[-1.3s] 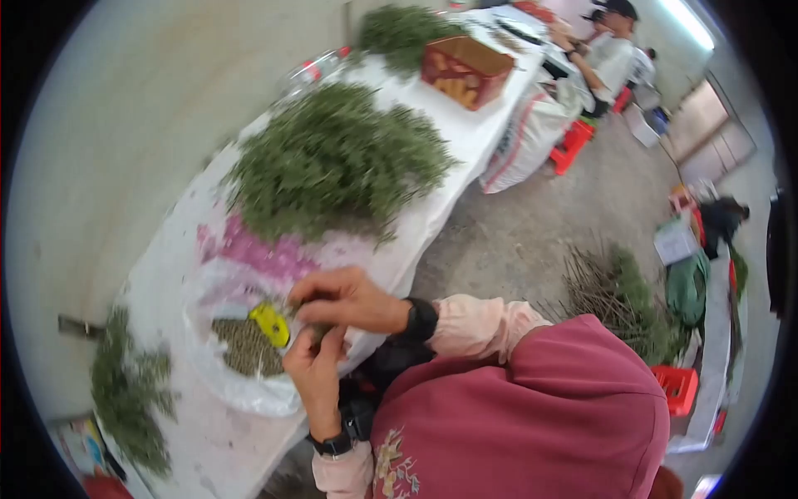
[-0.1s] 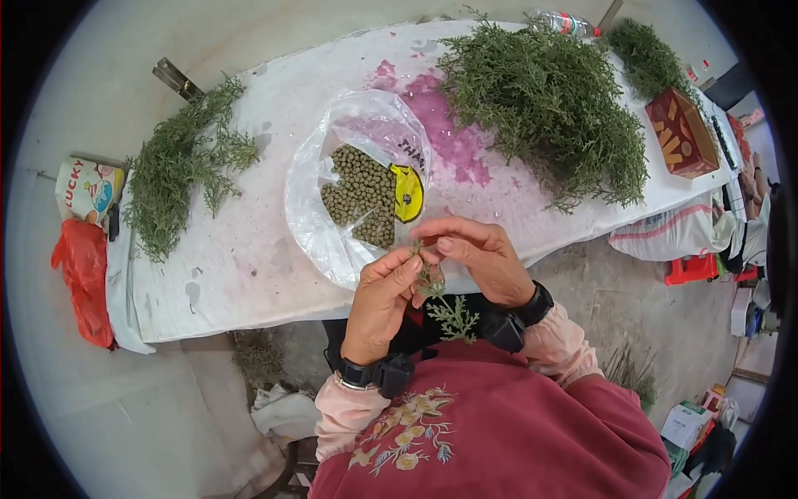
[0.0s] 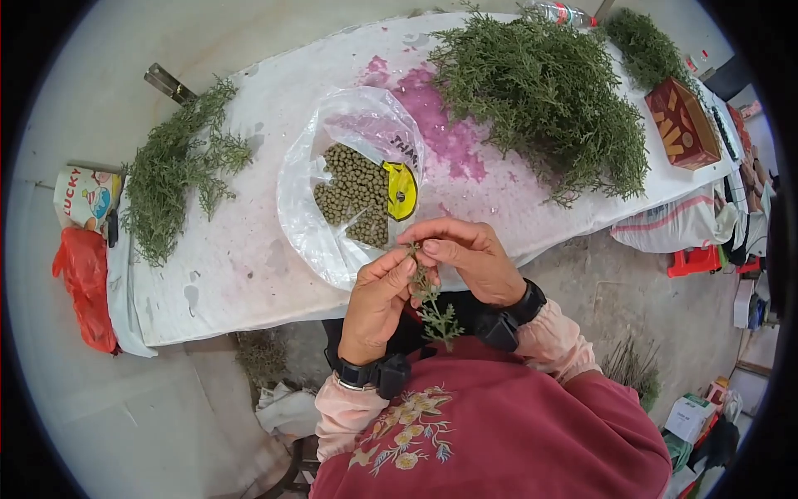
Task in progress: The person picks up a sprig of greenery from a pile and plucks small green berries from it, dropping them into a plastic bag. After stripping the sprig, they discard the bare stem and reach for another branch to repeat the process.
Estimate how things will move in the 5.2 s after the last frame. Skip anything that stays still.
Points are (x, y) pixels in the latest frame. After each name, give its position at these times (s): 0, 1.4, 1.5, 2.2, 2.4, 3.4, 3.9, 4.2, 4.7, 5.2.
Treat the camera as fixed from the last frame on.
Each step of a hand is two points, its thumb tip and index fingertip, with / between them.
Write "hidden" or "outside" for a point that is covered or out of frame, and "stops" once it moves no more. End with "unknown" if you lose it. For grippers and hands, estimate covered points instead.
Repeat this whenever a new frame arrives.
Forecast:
green cypress sprig: (433, 303) (445, 266) (442, 266) (431, 262) stops
left hand: (407, 259)/(426, 260) (365, 224)/(367, 213) (365, 224)/(368, 215) (383, 222)/(394, 216) (385, 223)/(397, 217) (389, 222)/(399, 218) stops
right hand: (432, 248)/(413, 239) (430, 226)/(424, 223) (428, 226)/(424, 224) (418, 228)/(418, 223) (417, 228)/(416, 224) (417, 227)/(419, 225) (418, 226)/(418, 224) (419, 225)/(417, 225) (416, 226)/(418, 223) (420, 225)/(424, 223)

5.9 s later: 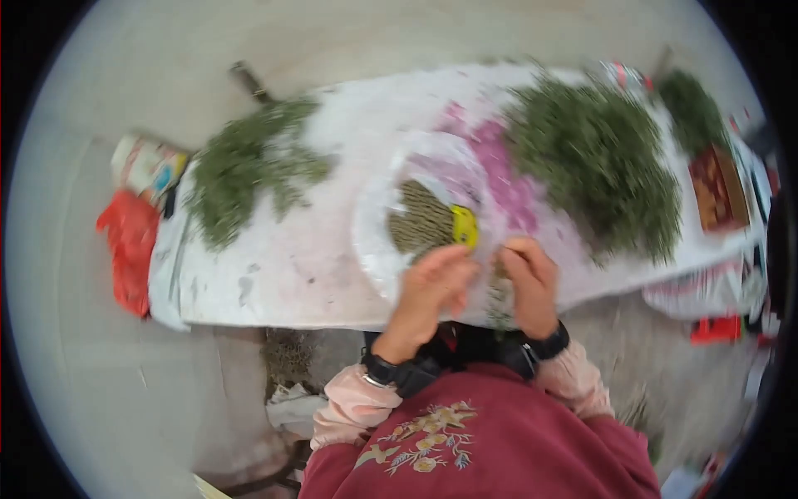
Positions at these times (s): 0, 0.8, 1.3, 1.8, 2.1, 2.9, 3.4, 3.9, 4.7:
green cypress sprig: hidden hidden hidden (591, 143) (582, 186) (554, 249) (532, 275) (490, 285) (515, 299)
left hand: (465, 269)/(469, 250) (179, 152)/(183, 143) (226, 400)/(305, 358) outside outside (553, 251)/(552, 253) (535, 268)/(536, 265) (484, 271)/(492, 265) (511, 288)/(518, 284)
right hand: (507, 256)/(502, 256) (578, 269)/(573, 259) (620, 196)/(630, 179) (614, 163)/(622, 144) (606, 200)/(609, 187) (577, 252)/(579, 233) (562, 237)/(561, 216) (523, 247)/(511, 235) (525, 268)/(521, 259)

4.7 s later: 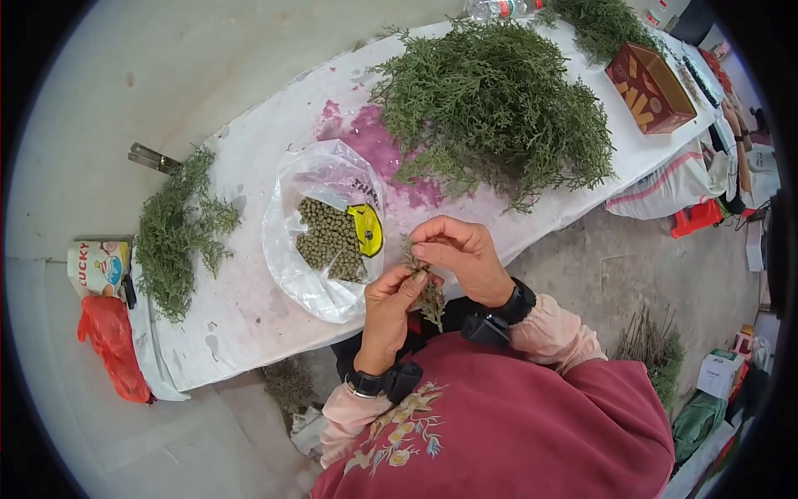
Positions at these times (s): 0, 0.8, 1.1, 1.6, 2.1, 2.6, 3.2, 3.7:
green cypress sprig: (425, 284) (419, 285) (419, 291) (399, 297) (389, 297) (390, 302) stops
left hand: (420, 273)/(427, 266) (381, 279)/(375, 263) (339, 265)/(332, 251) (342, 269)/(341, 260) (331, 267)/(332, 259) (342, 267)/(348, 259) (344, 271)/(349, 265) (347, 271)/(350, 266)
right hand: (421, 253)/(415, 245) (421, 249)/(417, 246) (405, 257)/(401, 254) (381, 266)/(379, 261) (372, 266)/(371, 261) stops

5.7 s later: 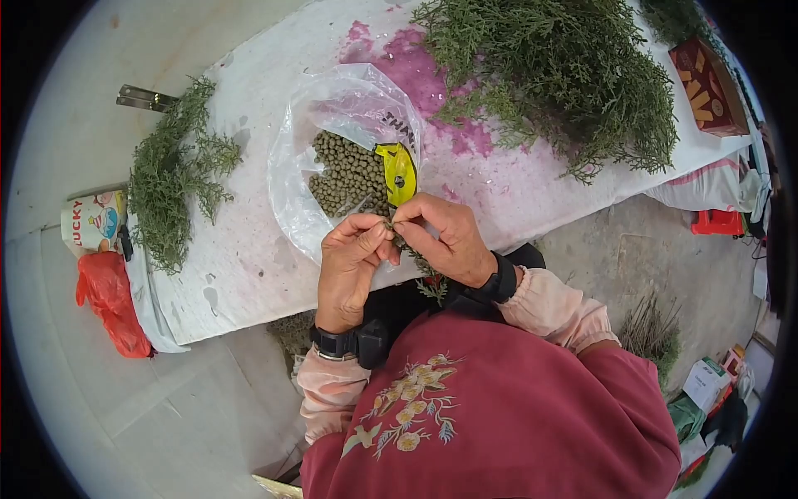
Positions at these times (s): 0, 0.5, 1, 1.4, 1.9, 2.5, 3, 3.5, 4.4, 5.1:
green cypress sprig: (424, 268) (425, 275) (428, 277) (428, 278) (429, 281) (429, 280) (430, 280) (418, 287) hidden hidden

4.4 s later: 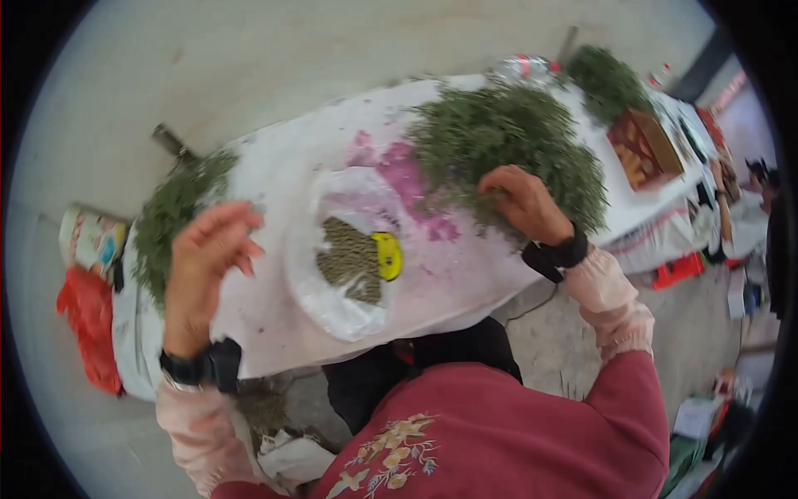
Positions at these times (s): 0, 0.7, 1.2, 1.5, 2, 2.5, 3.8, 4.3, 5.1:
green cypress sprig: hidden (454, 239) (425, 239) (415, 314) (430, 334) (430, 322) (413, 327) stops
green cypress branch: hidden (501, 222) (481, 227) (468, 229) stops
left hand: (237, 232)/(243, 203) (444, 253)/(447, 230) (425, 238)/(424, 235) (401, 299)/(405, 296) (422, 322)/(425, 317) (404, 317)/(406, 310) (373, 294)/(373, 282) (379, 286)/(378, 277) (367, 287)/(374, 282)
right hand: (504, 200)/(487, 189) (517, 203)/(511, 194) (511, 209)/(508, 195) (469, 274)/(461, 251) (429, 303)/(418, 295) (434, 293)/(429, 293) (399, 300)/(398, 295) stops

